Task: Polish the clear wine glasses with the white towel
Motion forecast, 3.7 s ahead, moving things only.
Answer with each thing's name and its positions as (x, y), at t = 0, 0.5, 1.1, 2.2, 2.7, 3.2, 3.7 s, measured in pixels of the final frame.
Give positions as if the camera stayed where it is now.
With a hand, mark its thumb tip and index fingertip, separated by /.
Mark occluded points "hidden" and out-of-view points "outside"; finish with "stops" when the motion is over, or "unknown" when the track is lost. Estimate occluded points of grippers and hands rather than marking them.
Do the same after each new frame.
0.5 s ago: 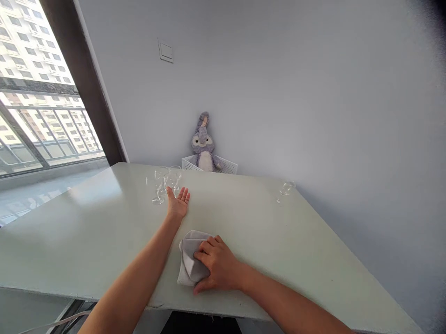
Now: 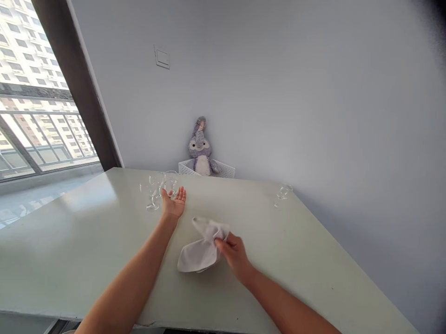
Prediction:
white towel: (203, 247) (222, 232) (222, 231) (221, 238) (223, 240) (230, 233) (224, 232)
clear wine glass: (171, 187) (212, 212) (214, 214) (215, 218) (218, 220) stops
left hand: (162, 188)/(171, 190) (218, 214)/(213, 204) (218, 218)/(216, 207) (222, 223)/(224, 209) (221, 219)/(223, 213) (222, 221)/(225, 210) (220, 219)/(224, 215)
right hand: (218, 240)/(219, 250) (239, 219)/(229, 219) (227, 227)/(226, 228) (223, 229)/(219, 223) (230, 221)/(224, 224) (237, 214)/(231, 216) (226, 226)/(223, 233)

